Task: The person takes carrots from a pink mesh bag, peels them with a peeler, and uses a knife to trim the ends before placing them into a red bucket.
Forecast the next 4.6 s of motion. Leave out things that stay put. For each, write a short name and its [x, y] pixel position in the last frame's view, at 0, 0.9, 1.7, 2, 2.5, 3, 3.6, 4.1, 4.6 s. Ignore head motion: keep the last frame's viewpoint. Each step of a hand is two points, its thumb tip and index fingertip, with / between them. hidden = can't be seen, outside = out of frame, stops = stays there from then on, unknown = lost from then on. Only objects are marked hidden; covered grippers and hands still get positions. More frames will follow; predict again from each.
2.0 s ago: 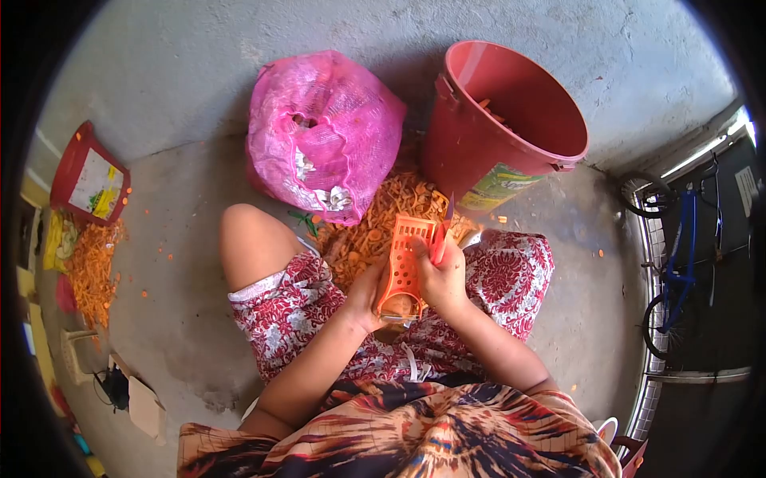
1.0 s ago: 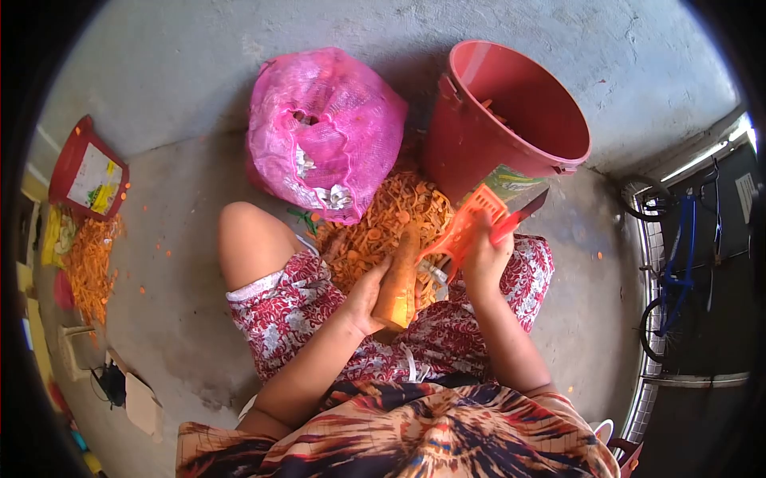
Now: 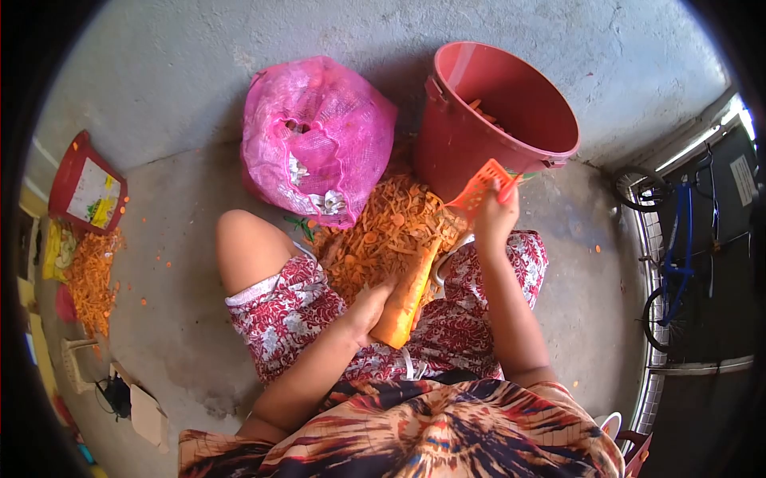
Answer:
orange plastic peeler: [476, 194] [470, 199] [413, 248] [462, 204] [403, 264] [409, 264] [450, 225] [454, 228] [444, 221]
red-handled knife: [511, 186] [503, 191] [455, 222] [505, 182] [442, 241] [449, 233] [491, 201] [503, 207] [487, 198]
left hand: [393, 275]/[418, 289] [389, 274]/[414, 285] [384, 254]/[410, 260] [387, 270]/[414, 281] [387, 258]/[409, 259] [378, 256]/[406, 257] [387, 267]/[413, 278] [388, 267]/[415, 279] [391, 276]/[418, 293]
right hand: [494, 181]/[490, 186] [483, 186]/[480, 189] [427, 225]/[429, 226] [475, 186]/[474, 182] [412, 244]/[417, 239] [417, 242]/[417, 234] [461, 207]/[459, 206] [469, 210]/[467, 210] [458, 205]/[457, 198]

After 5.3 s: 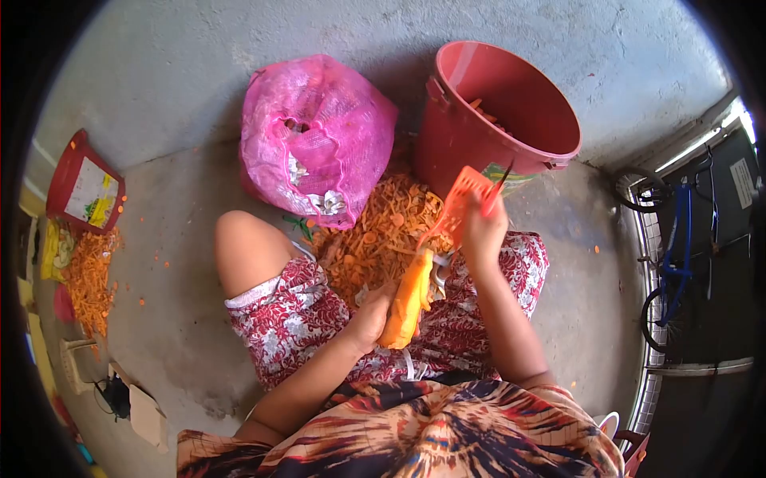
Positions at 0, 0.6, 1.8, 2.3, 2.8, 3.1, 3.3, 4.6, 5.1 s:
large carrot: [408, 301] [409, 310] [410, 300] [394, 288] [378, 274] [374, 254] [366, 256] [381, 278] [385, 273]
orange plastic peeler: [457, 209] [473, 213] [461, 214] [477, 212] [450, 219] [420, 254] [411, 266] [419, 280] [421, 271]
red-handled knife: [496, 192] [514, 204] [494, 208] [505, 201] [472, 203] [417, 229] [397, 243] [409, 257] [412, 243]
left hand: [392, 280]/[418, 293] [396, 291]/[426, 313] [419, 305]/[412, 289] [402, 289]/[399, 279] [374, 261]/[393, 267] [387, 269]/[369, 263] [379, 268]/[361, 263] [388, 285]/[394, 276] [396, 281]/[389, 258]
right hand: [473, 192]/[473, 197] [488, 200]/[484, 200] [479, 196]/[484, 202] [487, 198]/[485, 202] [455, 204]/[458, 209] [425, 243]/[421, 236] [414, 258]/[413, 250] [413, 273]/[410, 270] [415, 260]/[413, 257]

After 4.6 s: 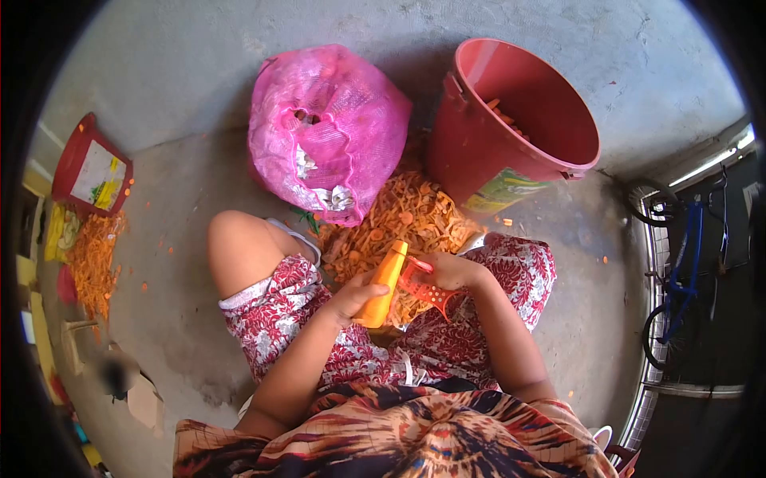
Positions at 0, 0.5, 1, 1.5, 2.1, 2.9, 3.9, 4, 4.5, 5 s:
large carrot: [383, 284] [388, 279] [376, 270] [395, 281] [381, 275] [378, 273] [385, 274] [390, 276] [374, 264] [369, 264]
orange plastic peeler: [423, 287] [425, 278] [417, 277] [438, 259] [422, 263] [414, 279] [421, 270] [432, 269] [425, 263] [424, 270]
red-handled knife: [414, 262] [418, 248] [403, 253] [431, 220] [417, 234] [402, 256] [402, 244] [414, 234] [421, 232] [413, 239]
left hand: [390, 293]/[397, 283] [398, 289]/[393, 263] [389, 273]/[378, 264] [404, 298]/[398, 270] [393, 279]/[385, 254] [392, 277]/[385, 255] [395, 287]/[387, 268] [398, 290]/[390, 267] [382, 267]/[381, 255] [358, 247]/[365, 248]
right hand: [417, 279]/[414, 275] [420, 267]/[419, 262] [417, 268]/[416, 255] [438, 239]/[450, 235] [423, 253]/[425, 247] [415, 268]/[416, 258] [423, 256]/[429, 247] [431, 248]/[438, 241] [426, 245]/[435, 243] [426, 255]/[429, 247]

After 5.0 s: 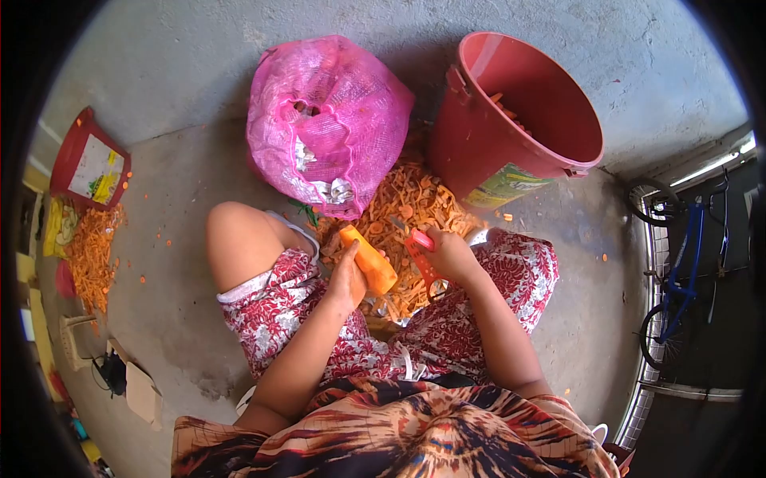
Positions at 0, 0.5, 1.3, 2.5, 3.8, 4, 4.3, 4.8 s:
large carrot: [369, 259] [358, 253] [359, 246] [357, 246] [388, 248] [396, 260] [383, 262] [372, 252]
orange plastic peeler: [425, 265] [423, 266] [404, 282] [399, 277] [420, 272] [425, 272] [410, 277] [407, 279]
red-handled knife: [414, 234] [412, 234] [396, 248] [390, 245] [418, 221] [427, 224] [409, 239] [393, 251]
left hand: [358, 242]/[365, 242] [336, 237]/[354, 235] [353, 243]/[351, 236] [363, 250]/[356, 236] [372, 250]/[371, 241] [384, 265]/[383, 256] [376, 253]/[386, 272] [359, 243]/[381, 265]
right hand: [427, 250]/[430, 242] [424, 249]/[429, 245] [403, 269]/[406, 262] [401, 268]/[402, 257] [406, 247]/[400, 245] [414, 245]/[409, 247] [408, 257]/[408, 251] [407, 267]/[412, 258]

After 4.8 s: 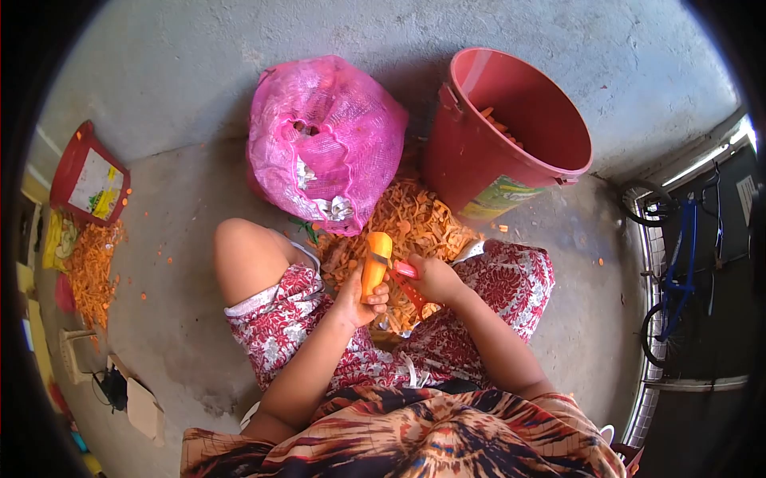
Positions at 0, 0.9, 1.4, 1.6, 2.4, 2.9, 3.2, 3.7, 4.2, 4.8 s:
large carrot: [375, 265] [364, 263] [370, 264] [371, 265] [372, 268] [380, 294] [326, 153] [388, 197] [501, 124] [501, 124]
orange plastic peeler: [409, 290] [407, 277] [412, 283] [412, 282] [424, 268] [432, 246] [431, 244] [421, 265] [413, 261] [398, 260]
red-handled knife: [395, 264] [401, 259] [392, 269] [393, 264] [420, 238] [445, 224] [443, 220] [420, 234] [413, 233] [389, 234]
right hand: [409, 279]/[413, 270] [406, 267]/[412, 256] [407, 276]/[413, 262] [407, 273]/[412, 260] [425, 251]/[433, 249] [436, 231]/[441, 234] [436, 230]/[440, 232] [423, 246]/[430, 249] [416, 246]/[425, 246] [398, 244]/[405, 241]

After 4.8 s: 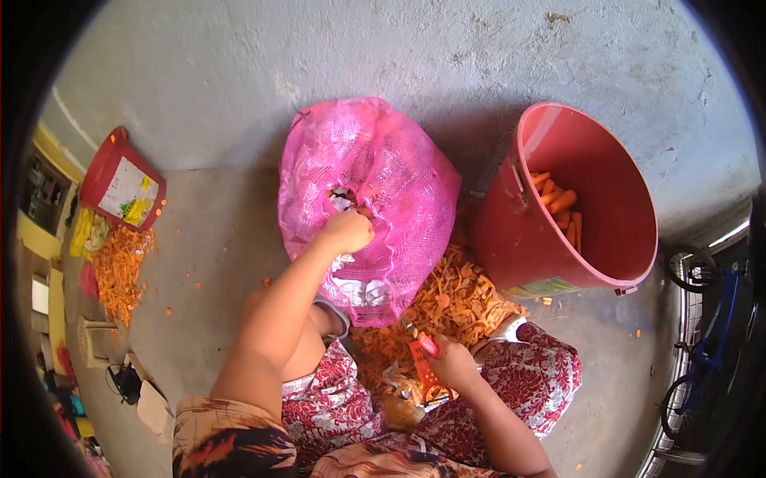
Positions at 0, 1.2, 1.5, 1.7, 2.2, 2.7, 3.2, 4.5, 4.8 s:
orange plastic peeler: [425, 368] [441, 376] [435, 376] [432, 375] [429, 372] [452, 352] [486, 309] [465, 301] [463, 307]
red-handled knife: [420, 338] [441, 352] [432, 350] [428, 349] [424, 347] [475, 331] [529, 291] [511, 286] [508, 290]
short carrot: hidden hidden hidden hidden [317, 192] [398, 282] [432, 336] [435, 336] [440, 344]
left hand: [370, 231]/[363, 236] [301, 211]/[294, 195] [322, 199]/[319, 194] [321, 199]/[318, 192] [318, 200]/[318, 184] [369, 263]/[392, 261] [427, 315]/[450, 323] [433, 302]/[452, 309] [439, 310]/[457, 320]
right hand: [427, 352]/[437, 347] [445, 363]/[454, 359] [439, 364]/[445, 358] [436, 364]/[440, 354] [432, 361]/[440, 354] [459, 336]/[457, 335] [504, 287]/[500, 284] [488, 279]/[487, 281] [484, 285]/[482, 286]

